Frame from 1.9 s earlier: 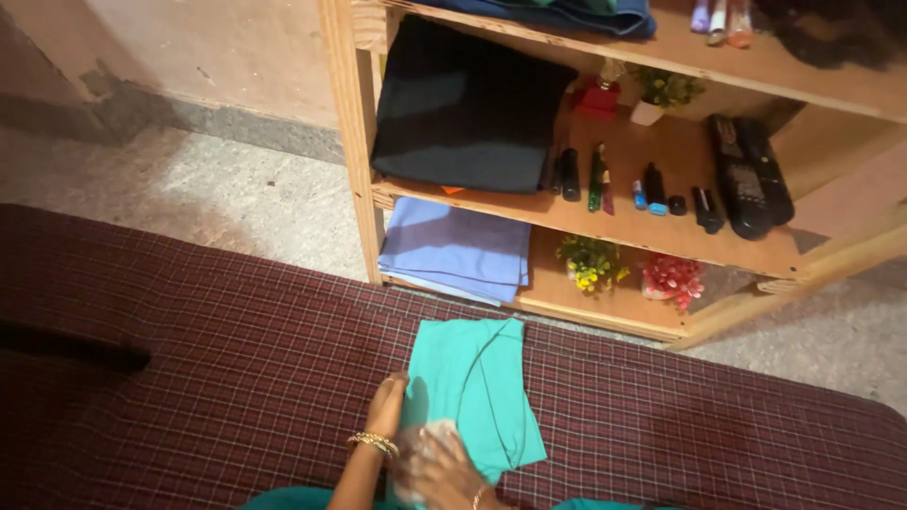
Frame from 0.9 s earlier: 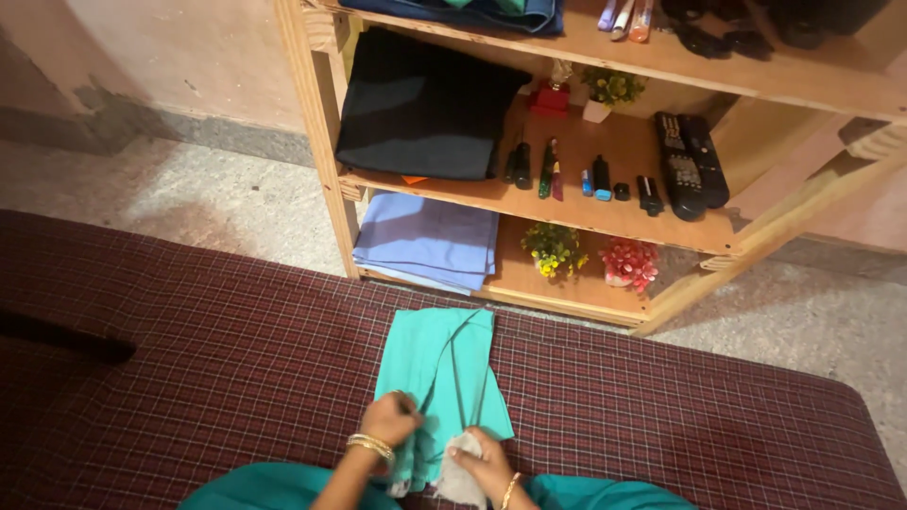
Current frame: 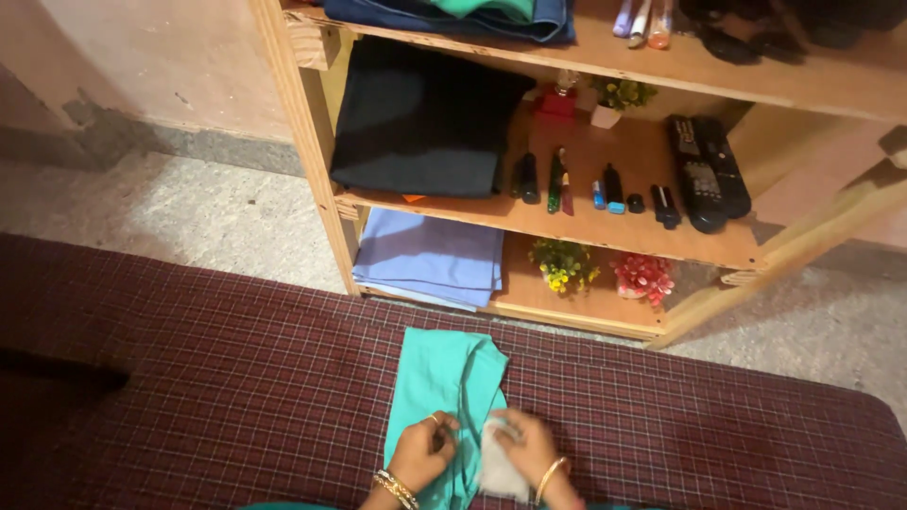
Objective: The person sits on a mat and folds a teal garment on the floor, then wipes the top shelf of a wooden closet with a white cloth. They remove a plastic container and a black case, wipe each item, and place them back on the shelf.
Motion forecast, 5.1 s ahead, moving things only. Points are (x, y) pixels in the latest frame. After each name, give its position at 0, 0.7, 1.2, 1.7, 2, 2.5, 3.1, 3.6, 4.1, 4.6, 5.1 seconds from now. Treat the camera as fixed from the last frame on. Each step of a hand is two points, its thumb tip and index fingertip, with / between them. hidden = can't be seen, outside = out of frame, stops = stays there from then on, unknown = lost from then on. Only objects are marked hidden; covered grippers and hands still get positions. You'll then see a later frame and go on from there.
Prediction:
teal drawstring pants: (445, 411) (450, 398) (452, 394) (452, 399) (465, 401) (464, 413) (461, 416) (461, 416) (467, 430) (480, 431) (490, 404)
small white cloth: (500, 459) (511, 353) (436, 414) (481, 405) (458, 384) (536, 435) (444, 354) (547, 391) (494, 445) (429, 478) (575, 434)
left hand: (450, 445)/(454, 428) (470, 452)/(465, 411) (392, 410)/(381, 398) (436, 445)/(411, 392) (440, 442)/(427, 394) (423, 404)/(403, 381) (455, 448)/(426, 393) (451, 445)/(422, 389) (437, 424)/(411, 403) (426, 391)/(440, 409) (381, 372)/(412, 375)
right hand: (492, 432)/(492, 413) (514, 331)/(524, 322) (434, 439)/(428, 426) (487, 402)/(488, 384) (441, 396)/(452, 367) (531, 400)/(524, 386) (431, 392)/(421, 365) (531, 417)/(536, 387) (500, 420)/(507, 401) (432, 460)/(460, 408) (562, 405)/(545, 387)

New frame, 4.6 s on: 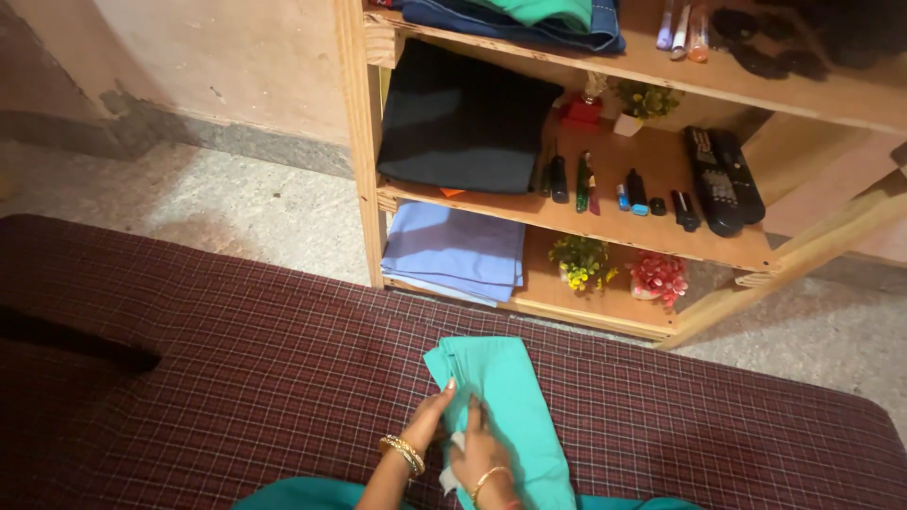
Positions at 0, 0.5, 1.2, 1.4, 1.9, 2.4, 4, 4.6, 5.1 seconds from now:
teal drawstring pants: (500, 422) (514, 395) (511, 406) (516, 403) (523, 392) (530, 392) (530, 392) (530, 392) (523, 398)
small white cloth: (452, 465) (599, 421) (541, 439) (539, 445) (579, 454) (542, 453) (566, 350) (488, 365) (490, 469)
left hand: (451, 381)/(462, 400) (410, 360)/(436, 366) (477, 430)/(469, 393) (458, 413)/(462, 393) (521, 438)/(509, 433) (518, 456)/(516, 406) unknown
right hand: (456, 447)/(482, 398) (587, 393)/(569, 376) (531, 426)/(546, 401) (529, 447)/(546, 422) (571, 451)/(579, 426) (548, 443)/(555, 425) (557, 368)/(549, 342) (489, 393)/(479, 371) (473, 451)/(467, 438)

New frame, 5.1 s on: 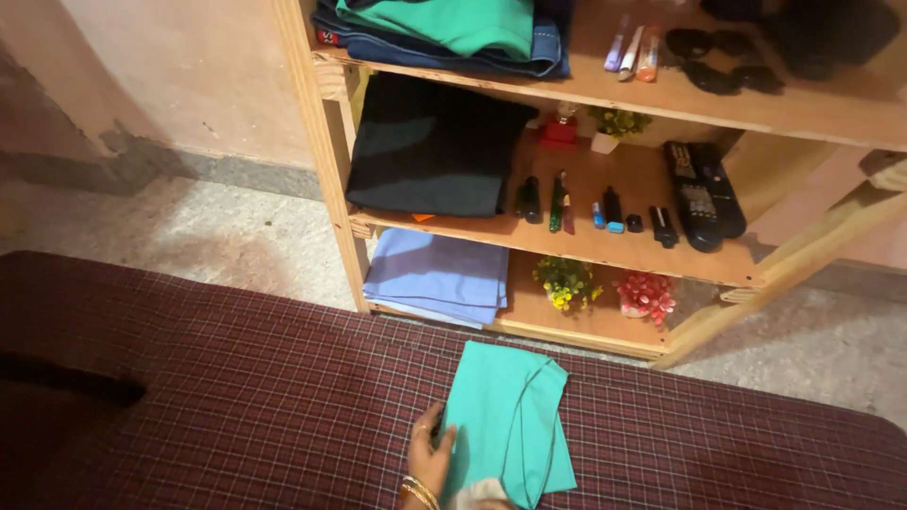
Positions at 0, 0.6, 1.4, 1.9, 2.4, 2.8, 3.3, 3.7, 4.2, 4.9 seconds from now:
teal drawstring pants: (507, 422) (519, 410) (495, 419) (483, 423) (480, 426) (480, 426) (482, 430) (485, 421) (518, 413) (522, 442)
small white cloth: (482, 494) (497, 472) (581, 492) (571, 421) (477, 352) (536, 413) (472, 508) (499, 453) hidden hidden
left hand: (449, 423)/(440, 402) (496, 471)/(478, 422) (449, 429)/(467, 420) (450, 425)/(410, 410) (453, 438)/(421, 405) (452, 437)/(421, 404) (461, 451)/(439, 413) (473, 445)/(457, 405) (438, 431)/(442, 430) (465, 458)/(453, 438)
right hand: (464, 475)/(459, 461) (489, 438)/(520, 402) (541, 451)/(517, 417) (606, 415)/(604, 405) (473, 385)/(464, 353) (535, 455)/(524, 414) (485, 503)/(482, 469) (483, 475)/(486, 425) (539, 450)/(549, 420) (552, 458)/(555, 443)

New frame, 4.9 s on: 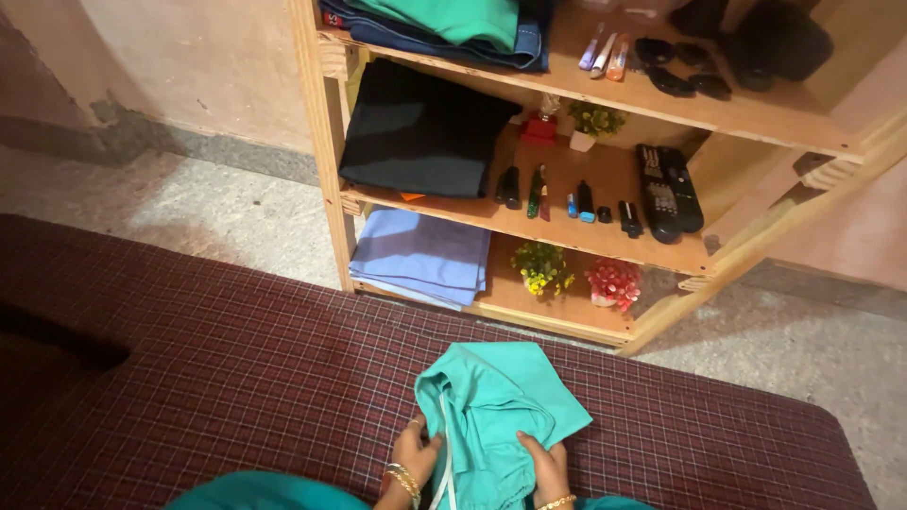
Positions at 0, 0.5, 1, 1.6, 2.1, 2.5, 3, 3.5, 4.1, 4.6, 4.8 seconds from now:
teal drawstring pants: (493, 422) (478, 424) (469, 422) (468, 420) (462, 419) (463, 420) (451, 417) (468, 396) (482, 368) (522, 348) (551, 333)
small white cloth: hidden (543, 473) (548, 484) (547, 477) (555, 461) (547, 484) outside (572, 384) (585, 379) (713, 424) (804, 456)
left hand: (438, 436)/(428, 419) (441, 410)/(431, 415) (373, 383)/(382, 389) (413, 419)/(401, 414) (445, 459)/(440, 427) (418, 452)/(431, 445) (370, 450)/(397, 436) (398, 316)/(414, 298) (388, 263)/(396, 246) (343, 252)/(323, 233) (277, 249)/(211, 227)
right hand: (520, 434)/(523, 422) (568, 422)/(546, 423) (561, 433)/(561, 429) (557, 432)/(557, 427) (543, 446)/(538, 418) (547, 447)/(541, 438) (523, 472)/(519, 465) (575, 348)/(574, 337) (611, 311)/(614, 296) (773, 325)/(786, 303) (813, 337)/(826, 319)

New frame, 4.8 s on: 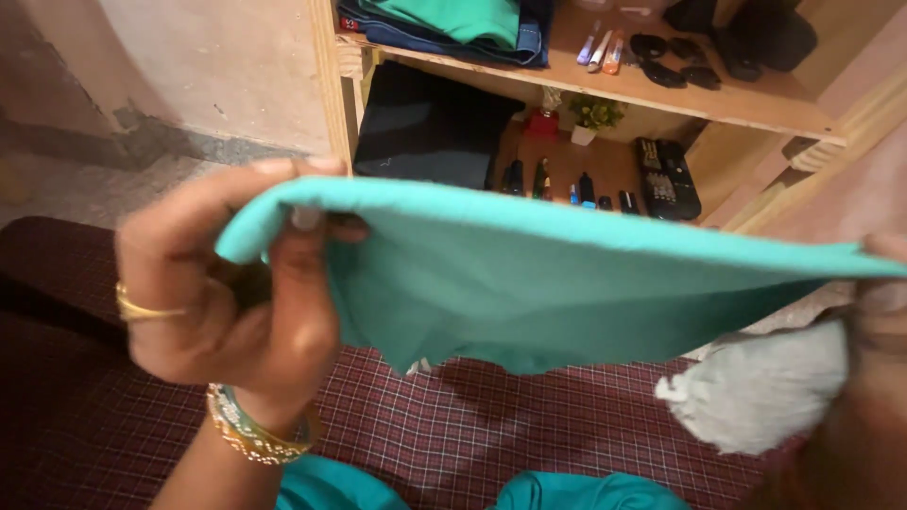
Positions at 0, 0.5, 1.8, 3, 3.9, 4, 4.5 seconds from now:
teal drawstring pants: (531, 276) (492, 302) (458, 387) (457, 404) stops
small white cloth: (758, 388) (612, 277) (473, 415) (532, 504) (541, 475) (517, 474) (507, 472)
left hand: (307, 189)/(260, 168) (403, 162)/(402, 155) (383, 380)/(380, 366) (402, 407)/(382, 395) (391, 386)/(365, 363) (419, 389)/(400, 354) (403, 368)/(365, 342)
right hand: (766, 285)/(777, 269) (624, 210)/(626, 200) (447, 369)/(446, 357) (515, 460)/(505, 445) (517, 429)/(514, 425) (497, 425)/(495, 424) (495, 427)/(501, 437)

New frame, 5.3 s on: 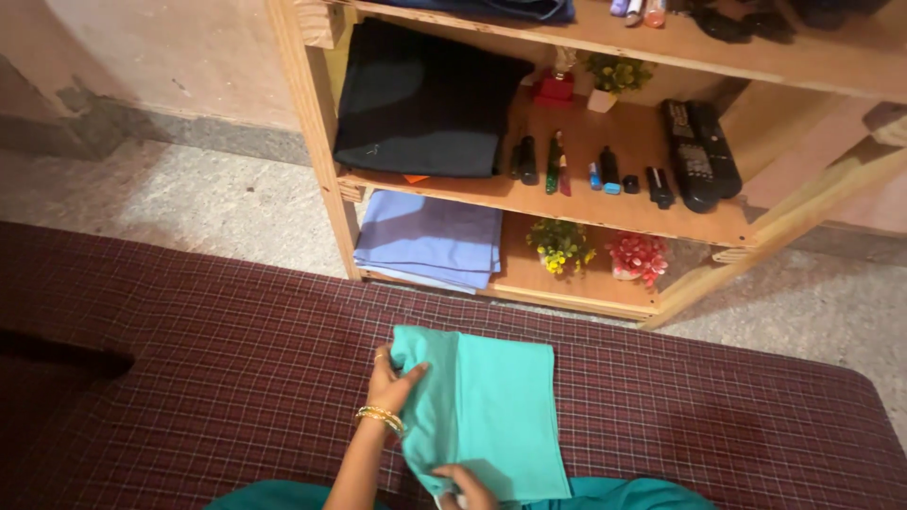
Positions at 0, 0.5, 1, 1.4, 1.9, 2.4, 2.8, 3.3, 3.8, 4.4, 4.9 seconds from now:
teal drawstring pants: (479, 414) (510, 414) (504, 413) (504, 413) (504, 413) (504, 413) (506, 417) (500, 418) (510, 343) outside outside
small white cloth: (451, 501) (510, 482) (566, 464) (603, 397) (524, 334) (604, 370) (541, 450) (530, 460) (545, 425) outside outside
left hand: (426, 367)/(403, 348) (492, 349)/(491, 339) (529, 436)/(508, 386) (544, 498)/(534, 440) (532, 464)/(533, 441) (490, 436)/(481, 408) (466, 429)/(447, 412) (471, 443)/(460, 406) (453, 443)/(428, 321) outside outside
right hand: (443, 489)/(436, 466) (585, 460)/(595, 441) (576, 443)/(573, 429) (625, 416)/(633, 401) (484, 361)/(496, 328) (597, 396)/(598, 375) (541, 415)/(556, 419) (518, 431)/(518, 410) (532, 388)/(537, 328) outside outside

